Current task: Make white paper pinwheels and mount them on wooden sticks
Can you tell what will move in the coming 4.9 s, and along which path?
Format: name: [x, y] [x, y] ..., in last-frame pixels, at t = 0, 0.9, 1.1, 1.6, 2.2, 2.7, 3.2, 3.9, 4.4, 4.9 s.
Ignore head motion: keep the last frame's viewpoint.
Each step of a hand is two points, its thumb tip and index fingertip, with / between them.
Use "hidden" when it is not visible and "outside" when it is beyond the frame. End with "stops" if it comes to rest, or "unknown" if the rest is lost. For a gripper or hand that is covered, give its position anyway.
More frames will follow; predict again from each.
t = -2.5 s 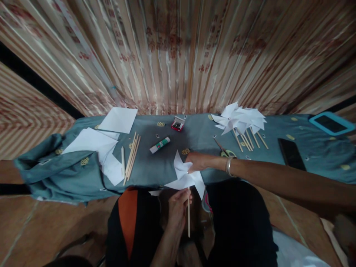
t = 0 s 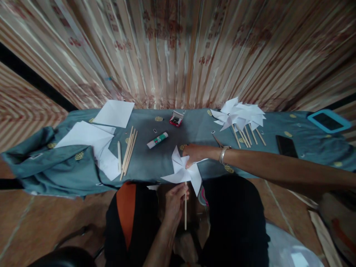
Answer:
white paper pinwheel on a wooden stick: [185, 169] [185, 169] [186, 168] [183, 146] [188, 121] [192, 115] [188, 116] [204, 126] stops
left hand: [190, 186]/[187, 184] [191, 187]/[188, 184] [192, 188]/[189, 183] [191, 169]/[186, 165] [196, 141]/[189, 138] [197, 147]/[191, 143] [193, 147]/[188, 144] [200, 154]/[195, 151] stops
right hand: [188, 168]/[186, 163] [187, 169]/[186, 163] [187, 168]/[188, 163] [222, 131]/[213, 131] [186, 160]/[185, 162] [191, 153]/[189, 155] [193, 150]/[190, 152] [219, 139]/[213, 140] [209, 142]/[202, 146] [237, 134]/[232, 134]

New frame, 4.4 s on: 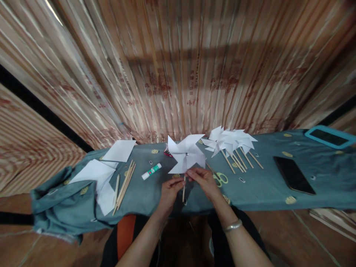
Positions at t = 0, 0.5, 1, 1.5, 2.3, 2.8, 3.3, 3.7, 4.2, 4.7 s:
right hand: [188, 171]/[187, 175] [217, 161]/[215, 161] [203, 169]/[203, 172] [193, 175]/[193, 180] [219, 160]/[218, 159] [207, 165]/[206, 166] [194, 173]/[196, 177] [187, 176]/[188, 180] [207, 168]/[208, 174] [209, 166]/[209, 165]

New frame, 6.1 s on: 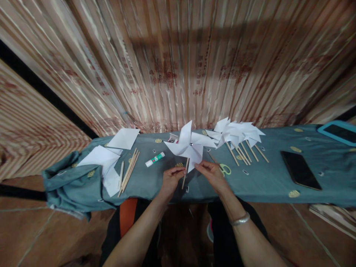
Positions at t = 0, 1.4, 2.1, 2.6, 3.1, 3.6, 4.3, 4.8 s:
white paper pinwheel on a wooden stick: [191, 145] [193, 147] [195, 149] [193, 147] [203, 161] [206, 164] [203, 161] [196, 152]
left hand: [188, 172]/[186, 169] [188, 173]/[185, 171] [189, 175]/[186, 172] [188, 173]/[185, 171] [187, 182]/[187, 181] [188, 184]/[188, 184] [188, 183]/[187, 182] [186, 176]/[184, 173]
right hand: [194, 165]/[195, 171] [211, 156]/[210, 156] [206, 159]/[206, 157] [209, 158]/[206, 159] [217, 156]/[214, 152] [209, 160]/[208, 157] [208, 156]/[206, 153] [210, 157]/[207, 158]

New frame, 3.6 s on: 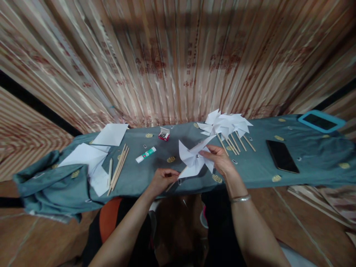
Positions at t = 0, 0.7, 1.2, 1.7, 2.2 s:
white paper pinwheel on a wooden stick: [197, 156] [194, 154] [187, 145] [184, 141] [183, 141]
left hand: [179, 178]/[180, 177] [180, 177]/[179, 175] [177, 170]/[175, 167] stops
right hand: [200, 153]/[199, 149] [199, 148]/[197, 146] [201, 150]/[198, 150] [193, 152]/[192, 156] [189, 153]/[190, 156]

